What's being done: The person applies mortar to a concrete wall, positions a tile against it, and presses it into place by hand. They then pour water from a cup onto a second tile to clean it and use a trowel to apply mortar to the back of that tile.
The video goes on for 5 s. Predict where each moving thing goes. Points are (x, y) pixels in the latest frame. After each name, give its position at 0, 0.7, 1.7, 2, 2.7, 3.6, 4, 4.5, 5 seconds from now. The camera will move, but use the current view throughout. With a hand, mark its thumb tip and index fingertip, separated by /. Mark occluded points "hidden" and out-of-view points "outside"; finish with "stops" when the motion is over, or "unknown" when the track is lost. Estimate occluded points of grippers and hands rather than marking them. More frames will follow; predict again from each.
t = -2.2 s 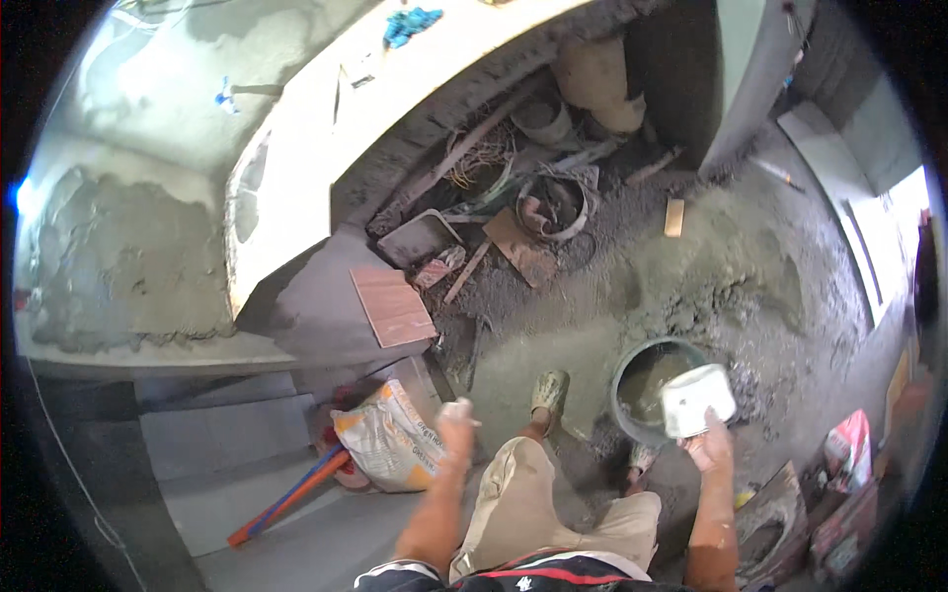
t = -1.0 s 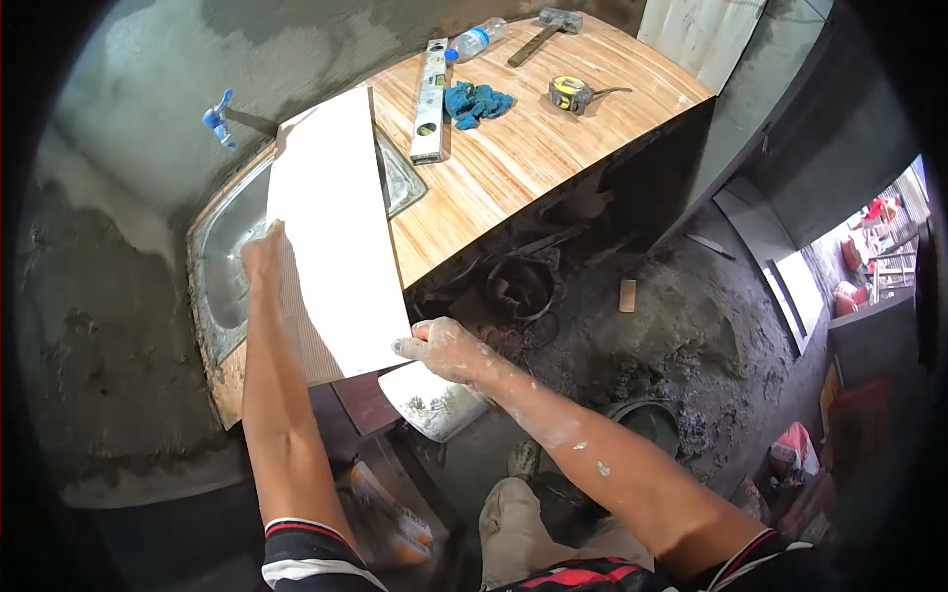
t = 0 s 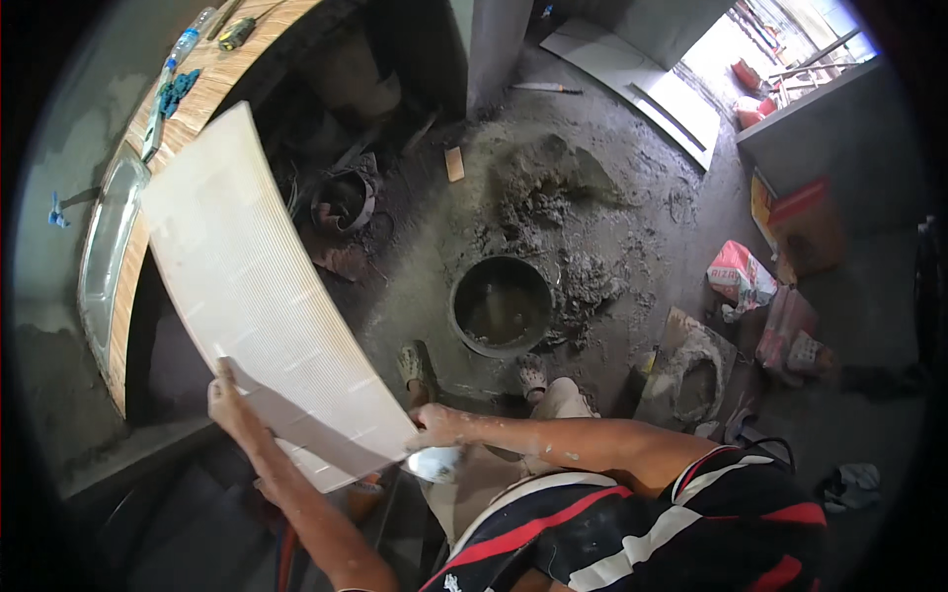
large rectangular tile with ribbed back: (267, 308) (474, 386) (509, 344) (500, 349) (489, 347) (492, 354) (484, 351) (492, 355) (494, 354)
white plastic cup: (437, 463) (471, 533) (532, 435) (604, 367) (511, 296) (541, 329) (543, 358) (570, 343) (528, 304)
left hand: (219, 359)/(237, 377) (441, 358)/(421, 365) (464, 354)/(458, 358) (490, 371)/(483, 367) (496, 373)/(492, 375) (494, 370)/(488, 365) (517, 377)/(520, 378) stops
right hand: (407, 448)/(409, 434) (463, 512)/(457, 502) (536, 397)/(523, 401) (599, 372)/(599, 329) (499, 300)/(503, 290) (562, 348)/(555, 350) (562, 387)/(561, 386) (577, 377)/(574, 370) (541, 319)/(534, 308)

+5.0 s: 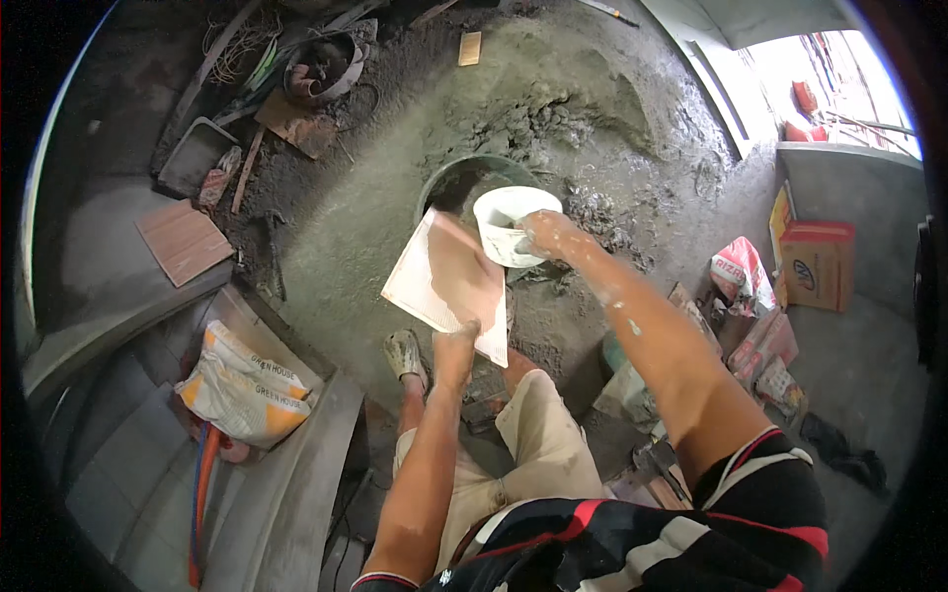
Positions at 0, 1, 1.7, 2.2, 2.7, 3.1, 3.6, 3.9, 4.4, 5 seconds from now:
large rectangular tile with ribbed back: (453, 281) (450, 279) (432, 255) (438, 271) (444, 270) (437, 272) (460, 286) (462, 280) (422, 378) (354, 451)
white plastic cup: (514, 225) (505, 225) (499, 313) (542, 308) (562, 312) (558, 303) (592, 274) (594, 276) (557, 260) (491, 219)
left hand: (478, 324)/(476, 314) (430, 315)/(385, 293) (431, 324)/(429, 309) (462, 343)/(470, 319) (503, 330)/(492, 317) (497, 292)/(491, 278) (441, 311)/(414, 304) (461, 312)/(459, 306) (369, 476)/(358, 448) (285, 584)/(286, 563)
right hand: (527, 249)/(521, 233) (534, 264)/(529, 261) (545, 364)/(547, 360) (588, 362)/(575, 359) (603, 359)/(604, 359) (602, 348)/(593, 345) (612, 323)/(605, 316) (609, 329)/(604, 322) (567, 307)/(566, 302) (450, 273)/(455, 214)

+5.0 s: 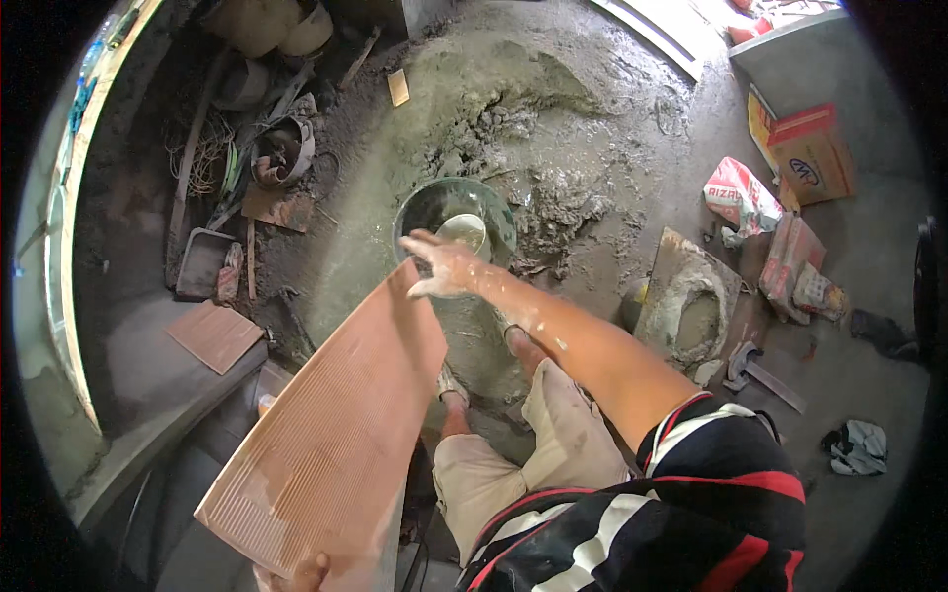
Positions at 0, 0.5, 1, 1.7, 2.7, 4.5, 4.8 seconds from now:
large rectangular tile with ribbed back: (344, 437) (306, 313) (412, 267) (401, 337) (383, 347) (406, 304) (406, 302)
white plastic cup: (464, 235) (464, 235) (464, 235) (464, 235) (460, 225) (435, 309) (420, 302)
left hand: (309, 550)/(315, 538) (232, 372)/(216, 325) (357, 423)/(341, 426) (350, 444)/(354, 434) (302, 440)/(304, 437) (343, 370)/(340, 364) (343, 369)/(340, 365)
right hand: (425, 290)/(416, 240) (394, 336)/(382, 313) (451, 267)/(443, 265) (445, 319)/(434, 319) (491, 264)/(491, 258) (472, 316)/(481, 304) (459, 310)/(464, 298)

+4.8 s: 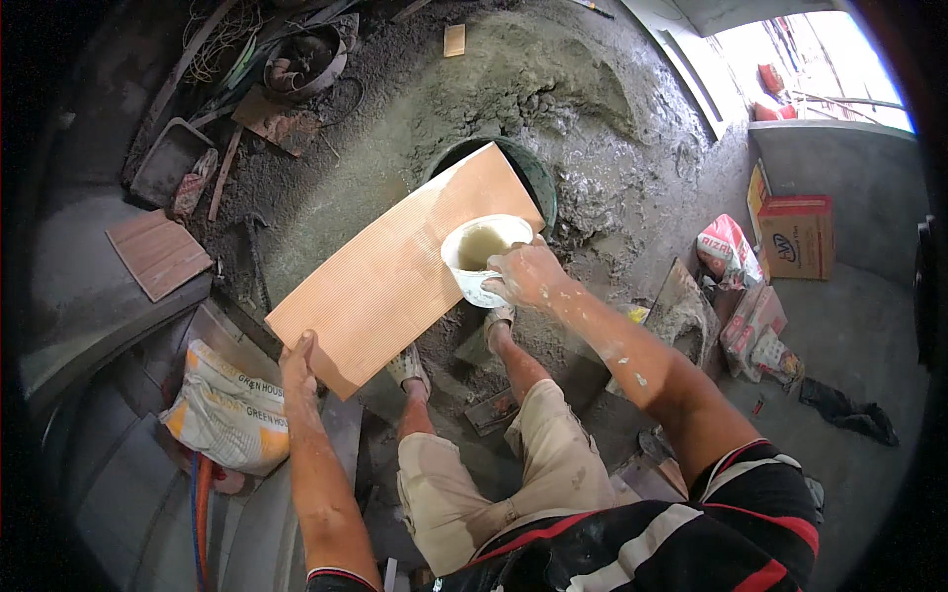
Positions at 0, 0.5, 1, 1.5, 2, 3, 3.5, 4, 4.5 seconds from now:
large rectangular tile with ribbed back: (403, 266) (399, 268) (398, 269) (398, 268) (403, 267) (402, 266) (409, 266) (411, 265) (371, 292)
white plastic cup: (484, 258) (453, 239) (454, 223) (461, 219) (488, 252) (364, 362) (508, 298) (583, 230) (558, 211)
left hand: (308, 332)/(302, 327) (309, 332)/(304, 327) (309, 332)/(304, 326) (308, 333)/(304, 328) (304, 333)/(305, 328) (288, 335)/(306, 326) (287, 329)/(305, 325) (278, 329)/(293, 324) (234, 369)/(248, 369)
right hand: (492, 285)/(498, 273) (461, 267)/(463, 248) (460, 249)/(462, 229) (461, 239)/(468, 220) (491, 265)/(501, 250) (375, 364)/(373, 351) (523, 294)/(530, 284) (594, 237)/(602, 236) (568, 224)/(576, 218)

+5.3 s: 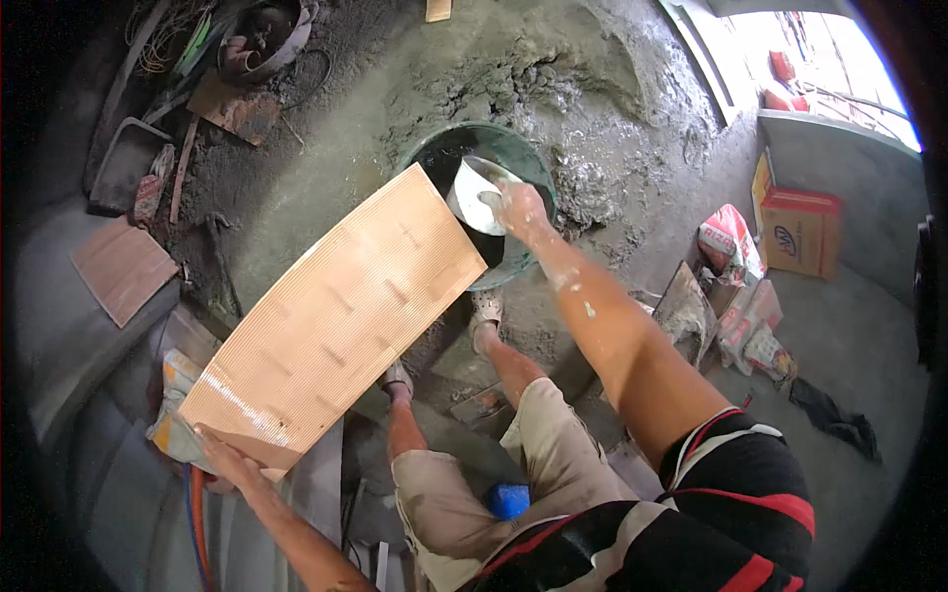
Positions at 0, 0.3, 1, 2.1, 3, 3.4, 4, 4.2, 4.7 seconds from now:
large rectangular tile with ribbed back: (335, 318) (347, 302) (367, 274) (365, 286) (357, 420) (305, 469) (337, 404) (350, 369) (379, 273)
white plastic cup: (483, 195) (524, 205) (396, 344) (516, 277) (530, 222) (490, 208) stops
left hand: (198, 429)/(210, 418) (219, 407)/(231, 394) (255, 378)/(268, 362) (256, 385)/(263, 374) (263, 575)/(253, 531) unknown
right hand: (482, 198)/(495, 192) (518, 244)/(529, 241) (405, 410)/(411, 402) (512, 340)/(524, 327) (544, 265)/(552, 257) (501, 238)/(509, 222) (475, 316)/(470, 324) (458, 320)/(450, 324) (442, 312)/(433, 312)

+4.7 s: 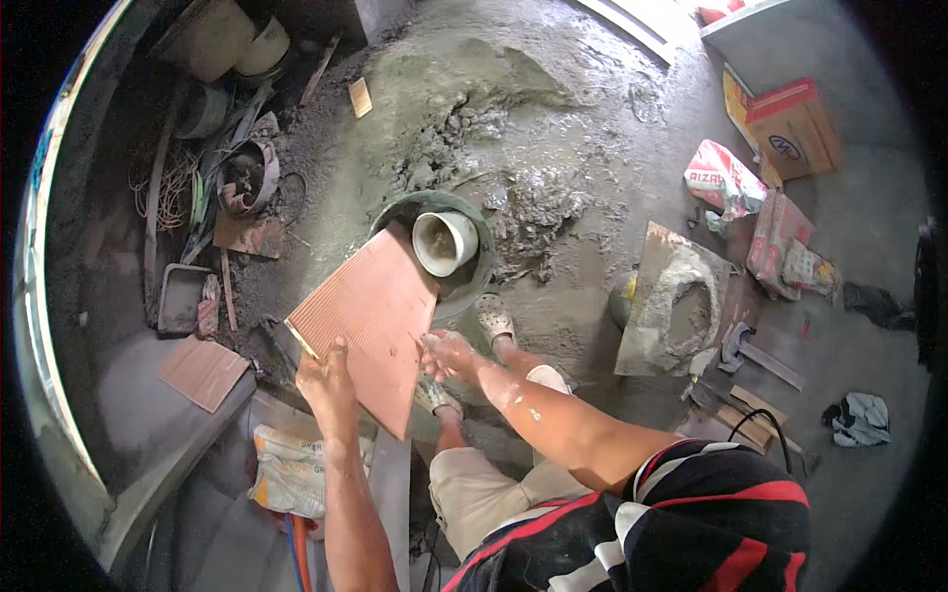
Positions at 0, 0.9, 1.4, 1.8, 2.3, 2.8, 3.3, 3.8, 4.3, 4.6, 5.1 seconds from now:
large rectangular tile with ribbed back: (370, 323) (382, 295) stops
left hand: (338, 339)/(336, 336) (348, 326)/(313, 323) (309, 454)/(301, 451) (321, 447)/(321, 440) (70, 254)/(82, 243) unknown
right hand: (427, 337)/(427, 339) (551, 313)/(552, 316) (516, 358)/(518, 355) (517, 338)/(520, 335) (560, 345)/(558, 346) (434, 293)/(434, 305) (432, 317)/(432, 332) (394, 274)/(408, 277) (414, 385)/(420, 390) (435, 439)/(439, 438) (492, 452)/(490, 453)

